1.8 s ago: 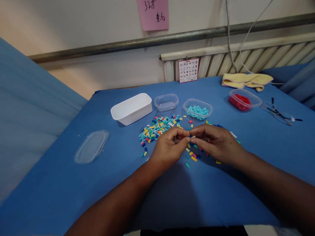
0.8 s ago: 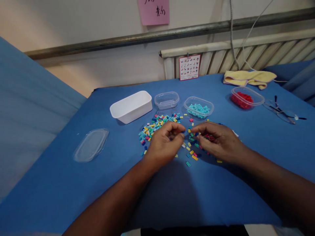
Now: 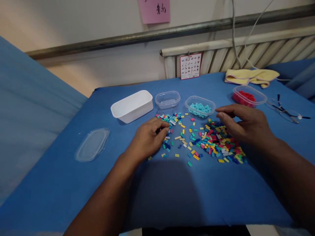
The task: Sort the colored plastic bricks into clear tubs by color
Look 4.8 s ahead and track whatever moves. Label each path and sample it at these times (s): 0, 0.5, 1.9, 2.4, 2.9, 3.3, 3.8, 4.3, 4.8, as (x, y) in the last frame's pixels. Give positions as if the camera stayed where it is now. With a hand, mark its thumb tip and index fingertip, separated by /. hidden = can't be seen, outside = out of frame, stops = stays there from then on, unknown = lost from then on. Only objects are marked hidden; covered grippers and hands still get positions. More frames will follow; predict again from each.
left hand: (168, 130)/(170, 130) (163, 138)/(166, 140) (167, 147)/(169, 146) (170, 150)/(173, 149) (172, 150)/(177, 150) (163, 147)/(166, 146) (168, 154)/(171, 156) (165, 146)/(167, 144) (168, 148)/(171, 143)
right hand: (217, 118)/(212, 115) (230, 105)/(229, 104) (224, 108)/(224, 109) (223, 108)/(223, 110) (222, 108)/(222, 110) (222, 109)/(222, 110) stops

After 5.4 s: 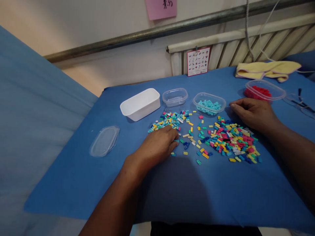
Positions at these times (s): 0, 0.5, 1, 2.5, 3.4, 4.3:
left hand: (177, 143)/(176, 142) (175, 143)/(174, 144) (173, 141)/(174, 141) (180, 123)/(180, 123) (194, 142)/(196, 143) (196, 143)/(198, 143)
right hand: (231, 107)/(231, 109) (230, 106)/(230, 108) (229, 106)/(229, 108) (228, 105)/(226, 107) (210, 137)/(203, 133) (203, 142)/(201, 140)

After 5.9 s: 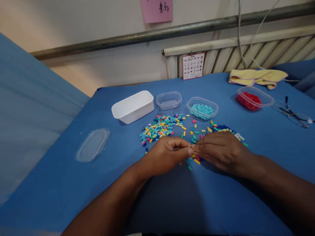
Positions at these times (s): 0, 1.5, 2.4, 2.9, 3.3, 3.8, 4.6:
small white brick: (192, 147) (187, 156) stops
left hand: (196, 152)/(195, 154) (184, 146)/(188, 142) (167, 134)/(169, 133) (156, 128)/(158, 128) (158, 140)/(163, 141) (159, 140)/(162, 143) (167, 141)/(164, 145)
right hand: (198, 153)/(197, 156) (201, 145)/(201, 146) (219, 127)/(214, 127) (233, 104)/(229, 112) (231, 106)/(228, 114) (230, 107)/(227, 115) (228, 108)/(227, 115)

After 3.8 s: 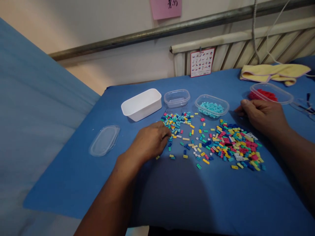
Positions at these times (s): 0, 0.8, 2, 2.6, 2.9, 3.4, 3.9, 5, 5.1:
left hand: (167, 137)/(169, 140) (174, 137)/(171, 141) (165, 142)/(165, 147) (166, 147)/(165, 147) (164, 145)/(165, 147) (207, 100)/(211, 94) (180, 117)/(184, 119) (181, 112)/(180, 113) (182, 111)/(181, 111)
right hand: (241, 104)/(238, 112) (239, 105)/(237, 113) (239, 105)/(237, 113) (237, 105)/(235, 112) (236, 105)/(233, 112) stops

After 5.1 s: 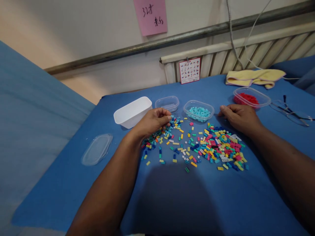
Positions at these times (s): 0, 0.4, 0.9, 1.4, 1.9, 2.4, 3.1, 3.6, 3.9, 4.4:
pile of mixed bricks, mostly light blue: (163, 135) (163, 135) (158, 131) (164, 131) (162, 134) (162, 133) (159, 135) (159, 135) (154, 128) (154, 128)
small light blue brick: (170, 118) (191, 102) hidden hidden hidden hidden hidden hidden hidden hidden
left hand: (172, 118)/(171, 118) (188, 105)/(191, 104) (185, 151)/(180, 131) (171, 140)/(163, 123) (174, 150)/(166, 130) (177, 140)/(172, 124) (180, 139)/(171, 122) (184, 142)/(175, 123) (204, 161)/(192, 135) (233, 179)/(212, 140)

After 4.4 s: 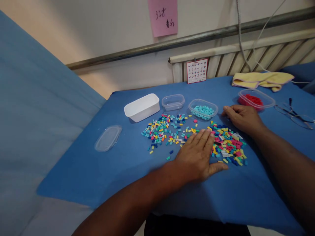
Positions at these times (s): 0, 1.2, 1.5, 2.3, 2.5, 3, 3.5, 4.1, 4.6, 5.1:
left hand: (231, 171)/(214, 136) (179, 130)/(181, 129) (168, 130)/(172, 128) (172, 134)/(175, 133) (173, 134)/(175, 135) (176, 135)/(174, 139) (176, 138)/(177, 139) (177, 138)/(179, 141) (175, 138)/(179, 139) (172, 137)/(179, 136)

